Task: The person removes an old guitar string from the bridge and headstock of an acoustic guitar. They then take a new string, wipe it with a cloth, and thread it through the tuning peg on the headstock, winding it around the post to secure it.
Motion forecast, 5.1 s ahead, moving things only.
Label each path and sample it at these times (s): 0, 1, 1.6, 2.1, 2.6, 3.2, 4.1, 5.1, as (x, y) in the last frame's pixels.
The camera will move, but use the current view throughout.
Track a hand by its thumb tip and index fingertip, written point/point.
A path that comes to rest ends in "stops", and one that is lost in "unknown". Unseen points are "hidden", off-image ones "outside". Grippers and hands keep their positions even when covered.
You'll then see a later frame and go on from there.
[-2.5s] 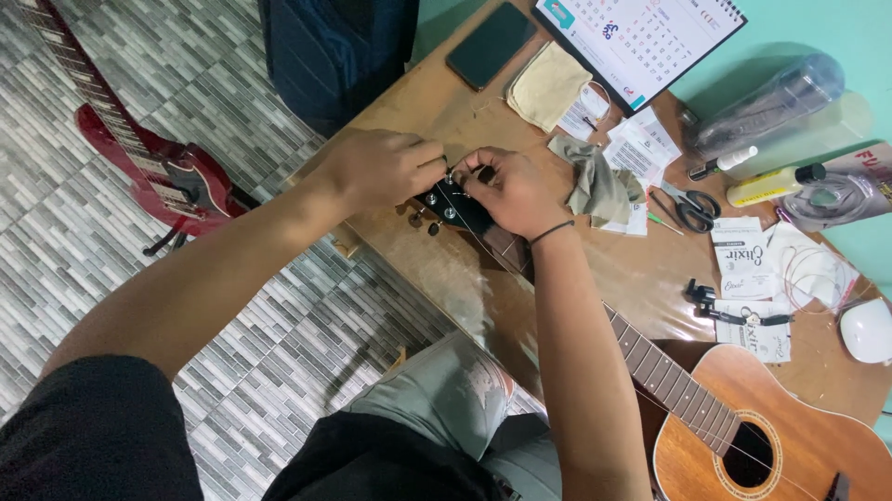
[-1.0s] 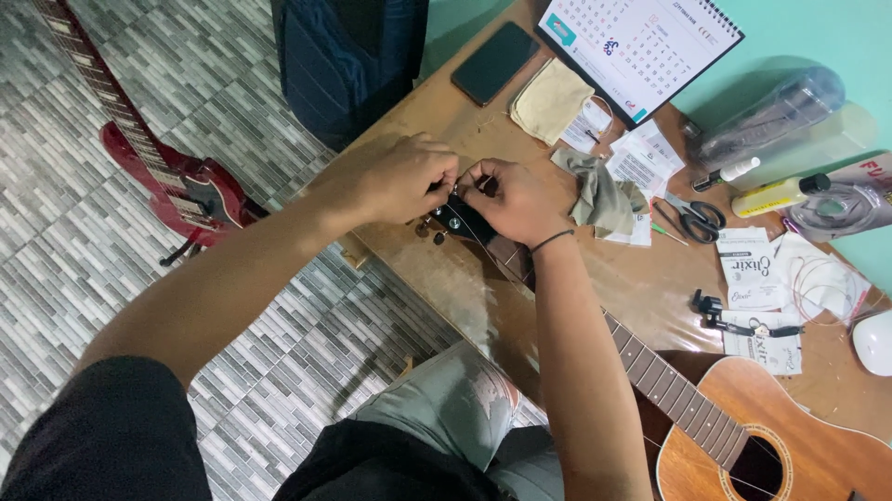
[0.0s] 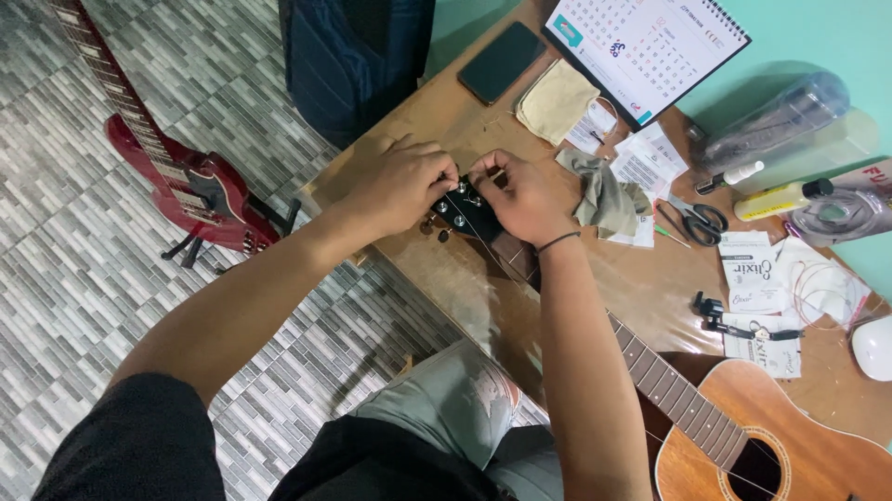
right hand: (467, 182)/(467, 175) (474, 190)/(469, 183) (463, 191)/(463, 183) (489, 175)/(473, 171) (470, 182)/(469, 178) (489, 181)/(478, 172) (474, 192)/(475, 185) (465, 191)/(469, 183)

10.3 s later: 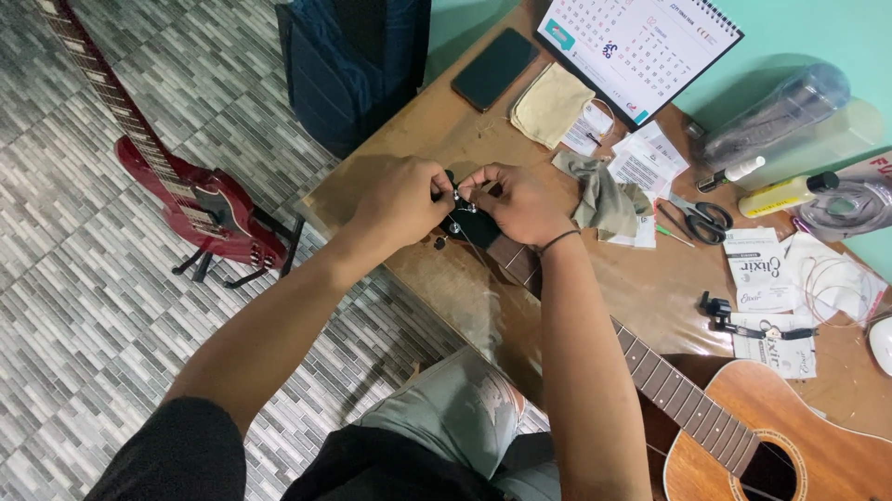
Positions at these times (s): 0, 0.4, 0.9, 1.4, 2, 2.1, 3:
right hand: (456, 194)/(460, 190) (458, 192)/(458, 190) (454, 191)/(456, 188) (459, 195)/(459, 193) (457, 192)/(460, 186) (459, 192)/(464, 187) (478, 182)/(470, 179)

